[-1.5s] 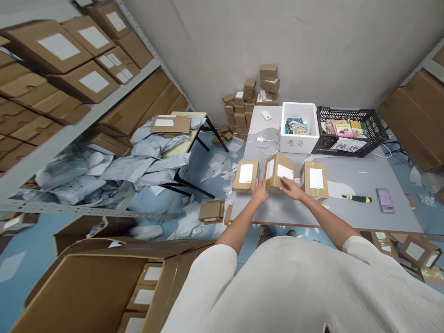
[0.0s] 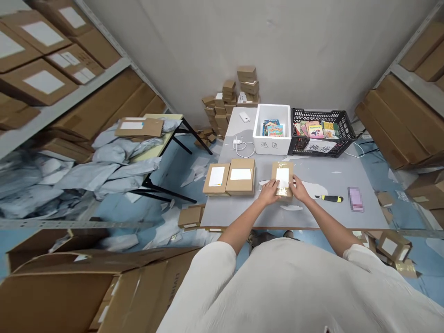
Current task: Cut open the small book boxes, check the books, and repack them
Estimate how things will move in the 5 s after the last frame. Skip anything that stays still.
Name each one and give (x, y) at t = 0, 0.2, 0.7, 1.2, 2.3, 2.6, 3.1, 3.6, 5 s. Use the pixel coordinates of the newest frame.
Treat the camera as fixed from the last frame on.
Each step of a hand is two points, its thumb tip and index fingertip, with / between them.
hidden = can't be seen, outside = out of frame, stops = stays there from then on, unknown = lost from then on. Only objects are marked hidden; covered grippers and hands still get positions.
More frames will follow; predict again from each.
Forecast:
taped cardboard book box with white labels: (282, 180) (276, 175) (266, 176) (264, 177) (314, 183) (310, 181) (304, 182) (301, 187) (310, 185)
left hand: (280, 197)/(280, 180) (270, 195)/(269, 178) (255, 184)/(254, 177) (259, 195)/(261, 182) (303, 196)/(302, 187) (299, 192)/(297, 182) (294, 194)/(286, 182) unknown
right hand: (290, 182)/(291, 173) (282, 181)/(281, 175) (277, 186)/(276, 179) (275, 187)/(274, 180) (318, 195)/(316, 187) (313, 196)/(311, 188) (314, 183)/(312, 179) (318, 194)/(317, 193) (324, 182)/(323, 182)

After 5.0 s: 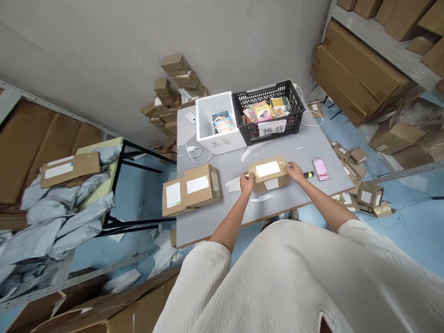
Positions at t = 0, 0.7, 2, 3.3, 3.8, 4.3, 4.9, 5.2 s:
taped cardboard book box with white labels: (268, 174) (269, 177) (270, 178) (269, 174) (268, 173) (250, 174) (265, 168) (264, 167)
left hand: (251, 172)/(248, 173) (254, 177)/(251, 173) (256, 181)/(248, 175) (254, 177)/(249, 174) (262, 177)/(262, 168) (248, 175)/(240, 168) (255, 173)/(250, 164) (264, 174)/(269, 165)

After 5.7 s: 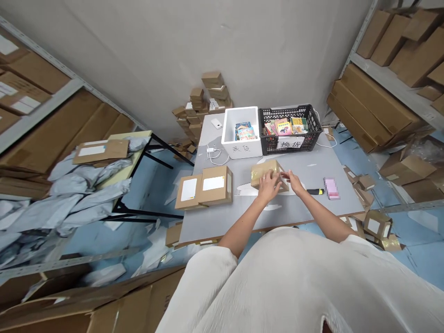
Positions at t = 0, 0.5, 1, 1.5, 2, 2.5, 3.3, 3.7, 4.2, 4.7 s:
taped cardboard book box with white labels: (267, 175) (258, 180) (277, 183) (278, 181) (278, 183) stops
black and yellow utility knife: (314, 191) (314, 191) (314, 191) (308, 192) (306, 193) (307, 188) (282, 177) (278, 179) stops
left hand: (280, 183)/(280, 173) (247, 187)/(244, 179) (266, 192)/(263, 185) (277, 192)/(278, 185) (281, 194)/(280, 185) (281, 194)/(280, 185) (270, 194)/(271, 187) stops
right hand: (289, 169)/(279, 174) (273, 181)/(272, 180) (292, 183)/(292, 181) (314, 192)/(312, 189) (313, 194)/(309, 190) (312, 193)/(312, 190) (284, 179)/(282, 177) (278, 181)/(278, 180) stops

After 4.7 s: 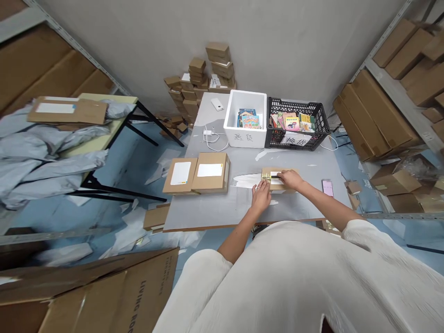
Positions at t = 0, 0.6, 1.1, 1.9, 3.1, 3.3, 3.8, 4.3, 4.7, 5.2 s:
black and yellow utility knife: (277, 177) (277, 176) (285, 177) (312, 176) (312, 182) (312, 181) (309, 181) (311, 183) (308, 181) (311, 186)
left hand: (269, 192)/(272, 183) (269, 192)/(271, 183) (269, 191)/(271, 180) (270, 190)/(269, 180) (292, 187)/(291, 178) (292, 189)/(290, 178) (291, 193)/(291, 183) stops
right hand: (279, 178)/(279, 177) (280, 179)/(279, 178) (289, 177)/(287, 178) (313, 178)/(311, 178) (310, 185)/(308, 186) (309, 184)/(307, 186) (307, 185)/(307, 187) (306, 186)/(309, 190) (307, 183)/(307, 184) (305, 189)/(309, 191)

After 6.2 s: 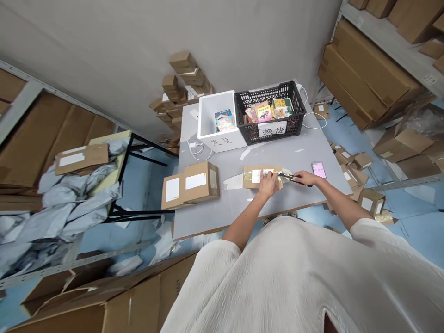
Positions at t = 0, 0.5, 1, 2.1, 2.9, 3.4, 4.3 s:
black and yellow utility knife: (291, 178) (289, 173) (293, 171) (290, 176) (279, 165) (274, 168) (284, 172)
left hand: (278, 187)/(278, 175) (278, 187)/(277, 175) (279, 184)/(277, 170) (271, 177)/(274, 163) (268, 185)/(265, 174) (257, 182)/(255, 174) (265, 186)/(270, 170)
right hand: (290, 180)/(296, 182) (290, 177)/(294, 178) (294, 173)/(296, 176) (292, 180)/(290, 175) (280, 169)/(279, 164) (274, 172)/(276, 170) (279, 169)/(282, 172)

